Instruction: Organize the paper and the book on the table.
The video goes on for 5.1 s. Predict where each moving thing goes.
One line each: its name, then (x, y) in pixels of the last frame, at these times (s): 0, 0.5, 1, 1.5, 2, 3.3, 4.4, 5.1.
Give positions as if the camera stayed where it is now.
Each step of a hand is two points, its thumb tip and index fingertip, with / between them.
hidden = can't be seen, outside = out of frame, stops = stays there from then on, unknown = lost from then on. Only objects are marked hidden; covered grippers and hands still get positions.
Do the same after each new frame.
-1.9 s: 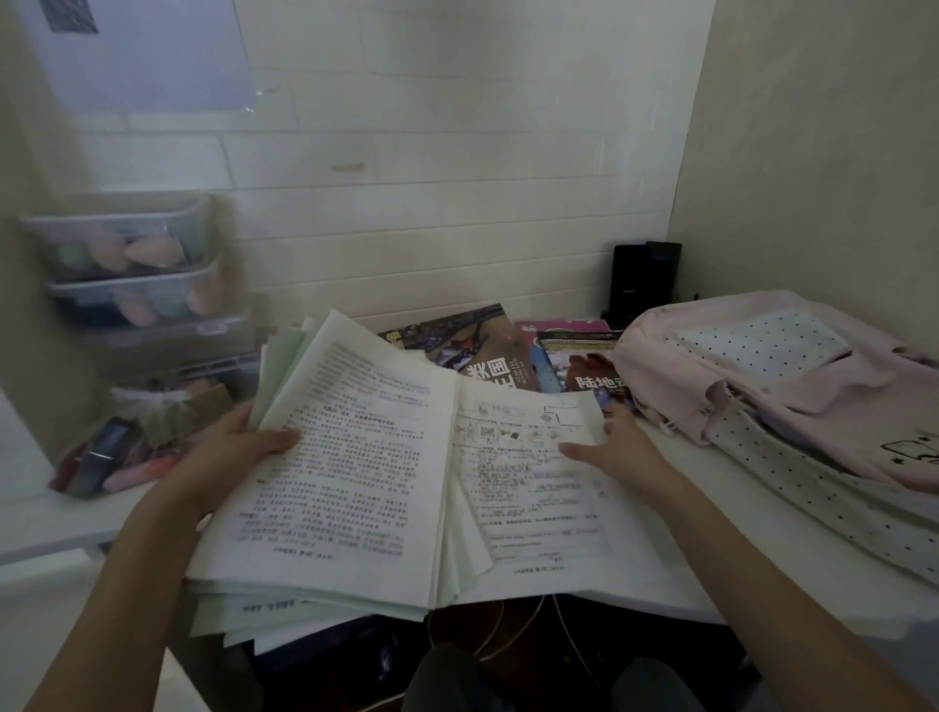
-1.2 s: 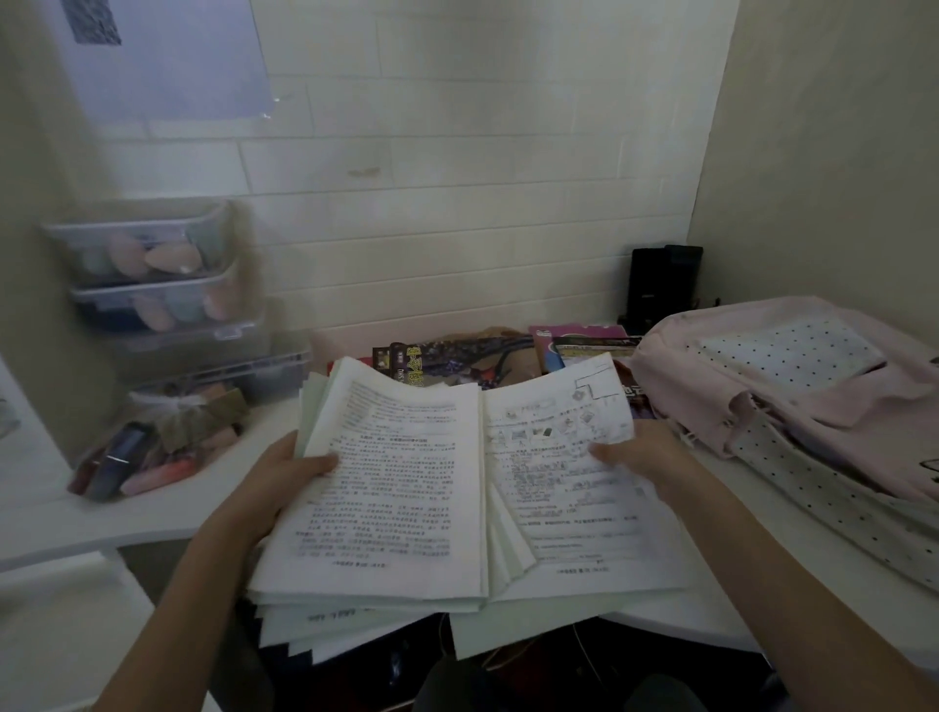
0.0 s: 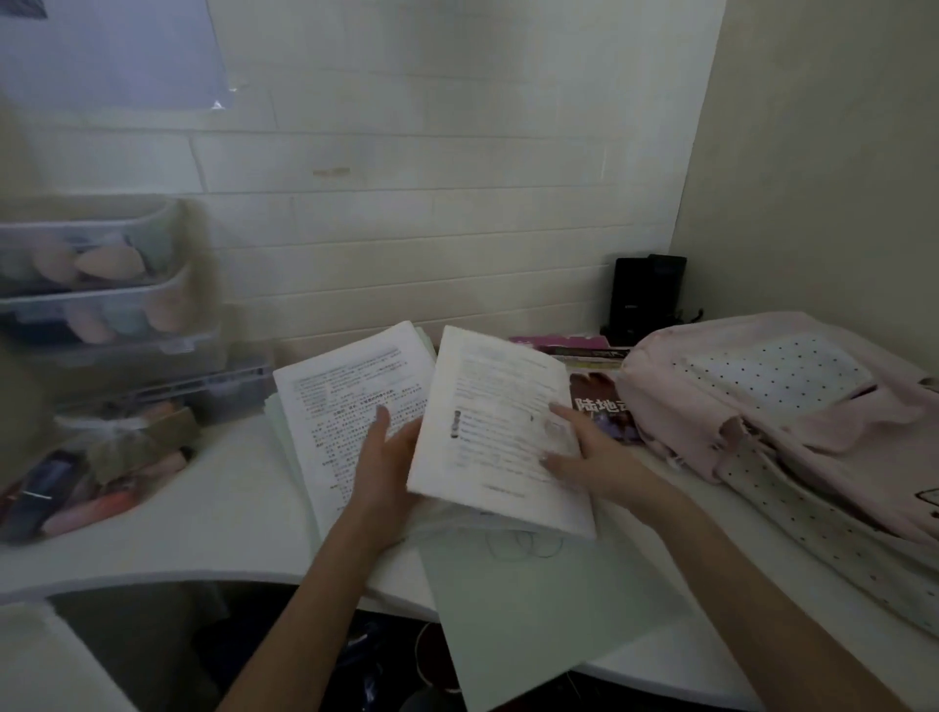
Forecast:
stack of printed papers: (352, 411) (367, 426) (367, 426) (376, 452) (357, 447) (357, 447) (371, 461) (419, 385)
folded white worksheet: (502, 429) (559, 382) (414, 404) (367, 429) (361, 438) (361, 438) hidden hidden
green sheet with drawn circles: (536, 595) (536, 595) (536, 595) (536, 595) (553, 580) (562, 424) (388, 475) (425, 399)
left hand: (395, 405)/(454, 415) (464, 456)/(437, 394) (395, 420)/(404, 407) (327, 429)/(277, 381) (534, 534)/(526, 475) (462, 432)/(490, 437) (341, 437)/(330, 428) (376, 344)/(368, 352)
right hand: (538, 463)/(543, 415) (629, 367)/(617, 380) (433, 441)/(442, 405) (467, 453)/(472, 413) (522, 462)/(547, 443) (601, 343)/(600, 343) (427, 412)/(457, 408) (484, 359)/(475, 347)

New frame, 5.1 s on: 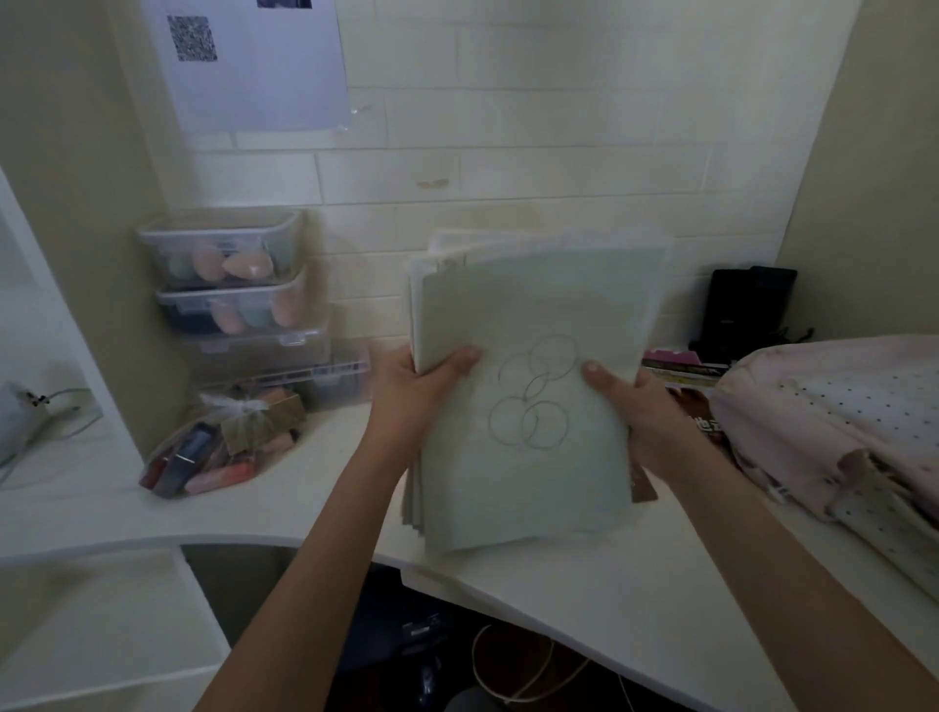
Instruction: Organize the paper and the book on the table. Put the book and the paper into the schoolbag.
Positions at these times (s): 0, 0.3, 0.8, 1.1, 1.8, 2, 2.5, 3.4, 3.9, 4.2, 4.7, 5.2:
stack of printed papers: (528, 389) (680, 423) (771, 366) (748, 433) (744, 430) (738, 429) (736, 547) (570, 546) (550, 536) stops
green sheet with drawn circles: (528, 404) (666, 436) (741, 396) (730, 448) (732, 444) (728, 436) (732, 546) (569, 546) (550, 536) stops
book with woodpecker cover: (643, 482) (643, 482) (643, 482) (643, 482) (643, 482) (643, 482) (533, 467) (413, 334) (495, 353) (529, 342) (553, 436) (543, 431)
left hand: (475, 348)/(468, 355) (594, 378)/(584, 367) (652, 382)/(638, 363) (633, 458)/(629, 448) (650, 459)/(637, 432) (642, 500)/(634, 475) (509, 474)/(451, 444) (341, 286)/(338, 295) (424, 266)/(410, 287) (481, 289)/(436, 246) (502, 415)/(496, 400) (487, 406)/(485, 375)
right hand: (582, 369)/(567, 356) (736, 388)/(713, 342) (786, 318)/(797, 315) (733, 495)/(725, 443) (776, 481)/(741, 415) (744, 493)/(739, 455) (756, 565)/(782, 511) (629, 546)/(622, 536) (580, 425)/(623, 350) (569, 337)/(581, 340) (622, 452)/(652, 412) (676, 437)/(659, 420)

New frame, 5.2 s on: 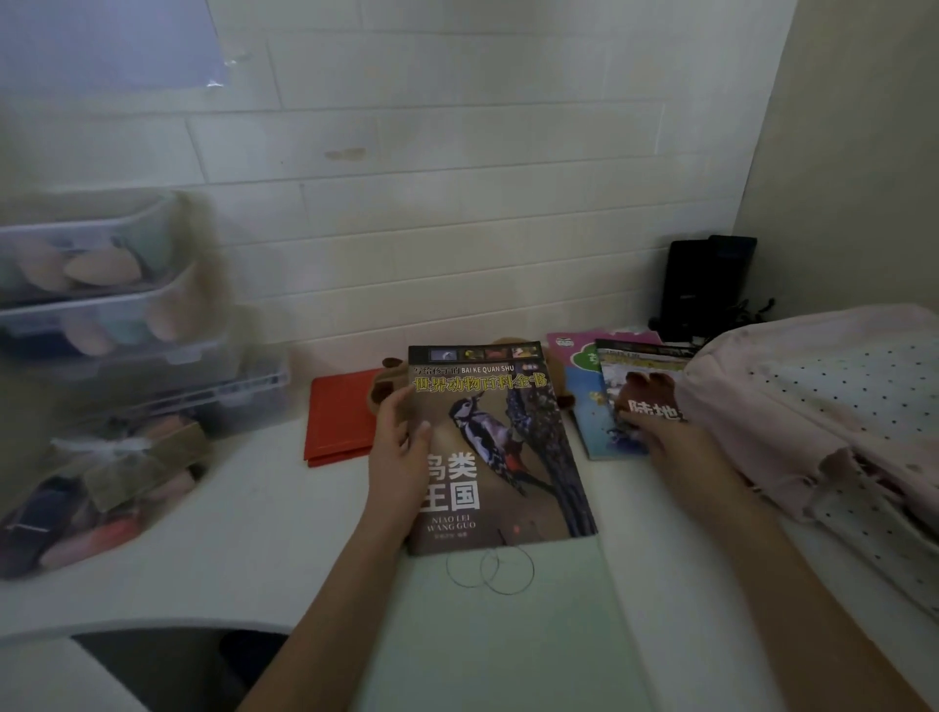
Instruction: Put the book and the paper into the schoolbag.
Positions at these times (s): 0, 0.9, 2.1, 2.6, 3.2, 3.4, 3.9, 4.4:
stack of printed papers: (499, 617) (499, 617) (476, 629) (479, 612) (617, 580) stops
book with woodpecker cover: (491, 448) (485, 520) hidden hidden hidden hidden hidden hidden
book with camel cover: (650, 396) (478, 372) (516, 562) (491, 560) (493, 552) (499, 553) (491, 552) (491, 552)
blue and pink English textbook: (590, 385) (590, 385) (590, 385) (590, 385) (590, 385) (590, 385) (635, 378) (631, 353)
left hand: (426, 420)/(421, 384) (440, 408)/(430, 391) (389, 458)/(421, 470) (414, 483)/(405, 467) (450, 485)/(421, 443) (452, 469)/(443, 446) (605, 408)/(589, 401) (594, 371)/(611, 385)
right hand: (641, 434)/(622, 416) (538, 391)/(571, 348) (541, 542)/(549, 533) (507, 540)/(581, 461) (511, 540)/(546, 476) (566, 471)/(595, 425) (601, 432)/(609, 411) (618, 394)/(616, 407)

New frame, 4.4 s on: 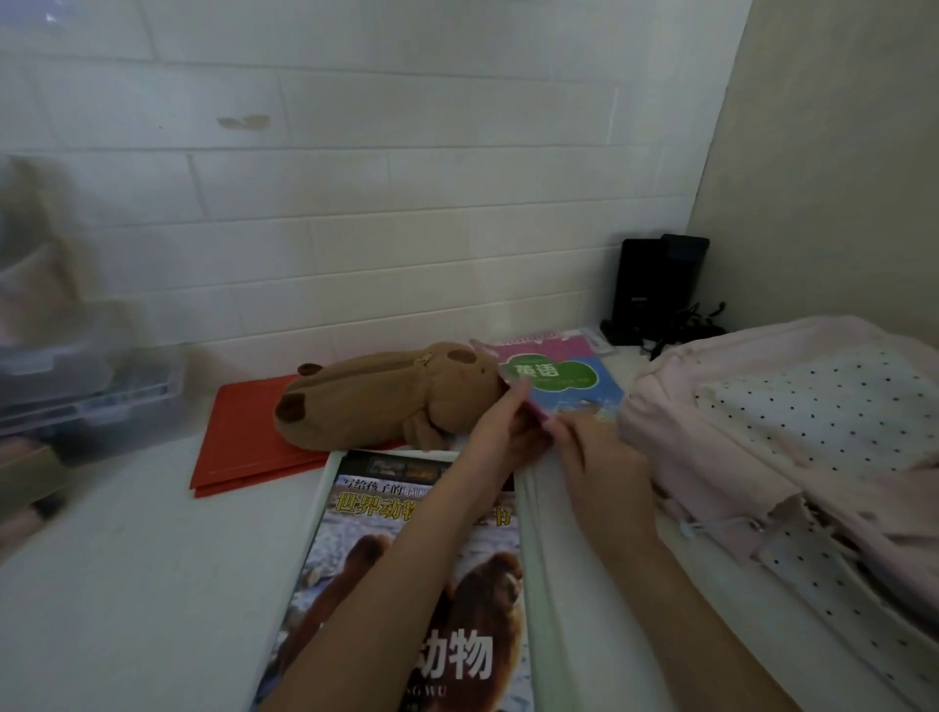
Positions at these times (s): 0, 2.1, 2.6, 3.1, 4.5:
blue and pink English textbook: (555, 379) (476, 381) (502, 379) (528, 377) (413, 627)
right hand: (552, 415)/(554, 425) (603, 395)/(570, 393) unknown

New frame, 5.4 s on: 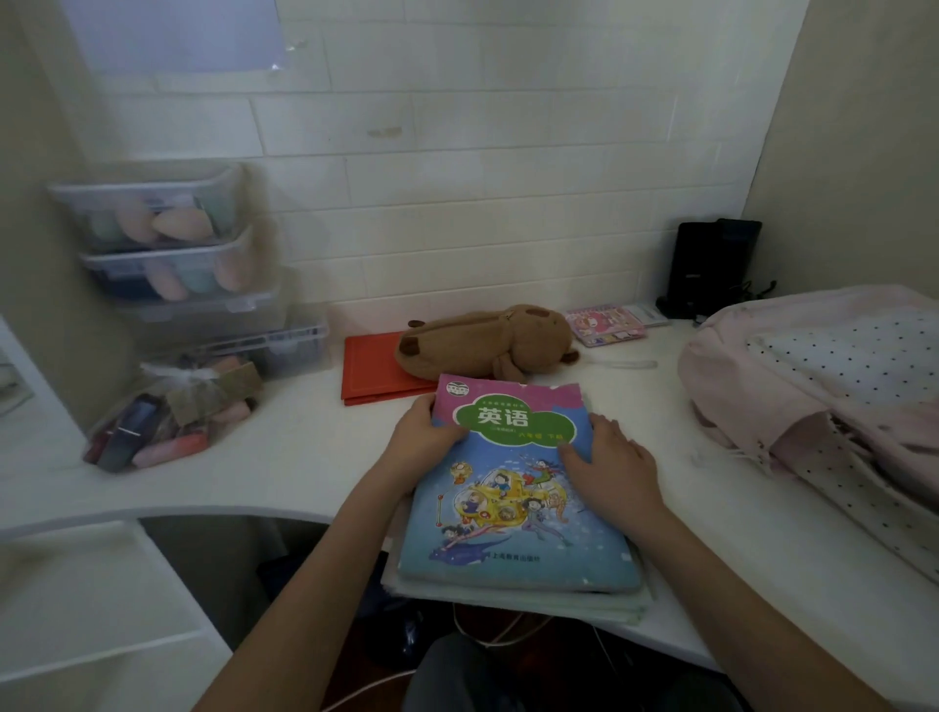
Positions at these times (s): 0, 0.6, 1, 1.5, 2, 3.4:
stack of printed papers: (514, 602) (520, 643) (520, 654) (516, 633) (544, 346) (516, 516)
blue and pink English textbook: (514, 484) (500, 506) (494, 508) (504, 495) (544, 338) (530, 480)
left hand: (466, 420)/(453, 395) (424, 455)/(387, 438) (423, 490)/(379, 547) (459, 480)/(456, 454) (499, 372)/(487, 335) (483, 398)/(456, 393)
right hand: (562, 438)/(582, 420) (540, 458)/(556, 432) (537, 462)/(554, 436) (540, 464)/(561, 433) (616, 335)/(594, 309) (564, 441)/(610, 409)

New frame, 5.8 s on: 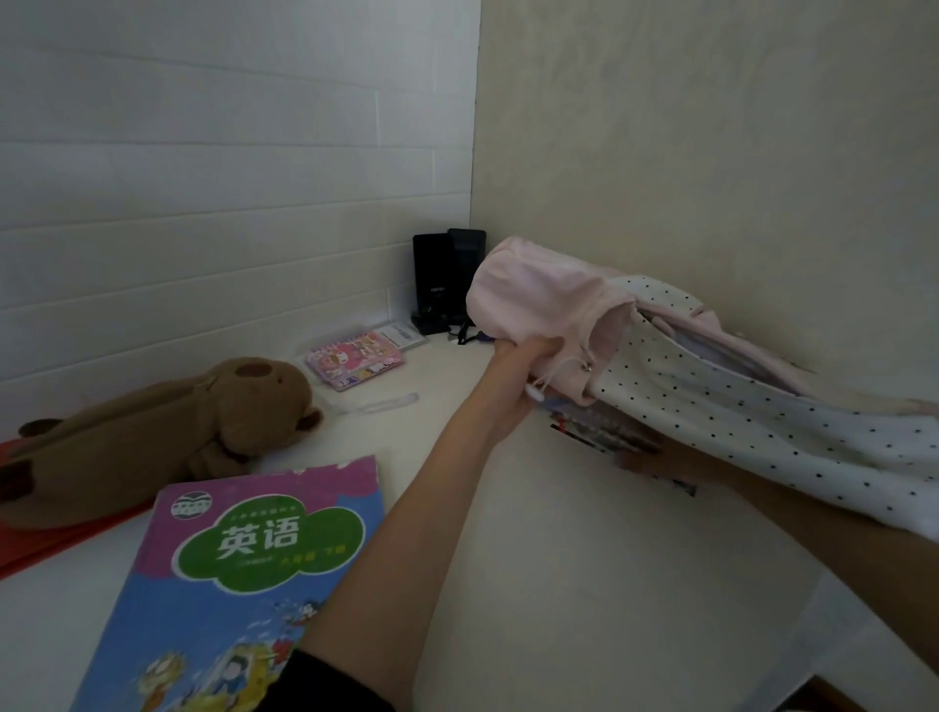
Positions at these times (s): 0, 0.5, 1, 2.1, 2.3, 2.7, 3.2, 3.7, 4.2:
pink polka-dot schoolbag: hidden hidden (695, 340) (742, 332) (745, 332) (739, 332) (736, 336) (726, 325) (679, 388)
bunch of pens: hidden hidden (593, 427) (598, 423) (600, 423) (585, 416) (583, 409) (584, 412) (498, 425)

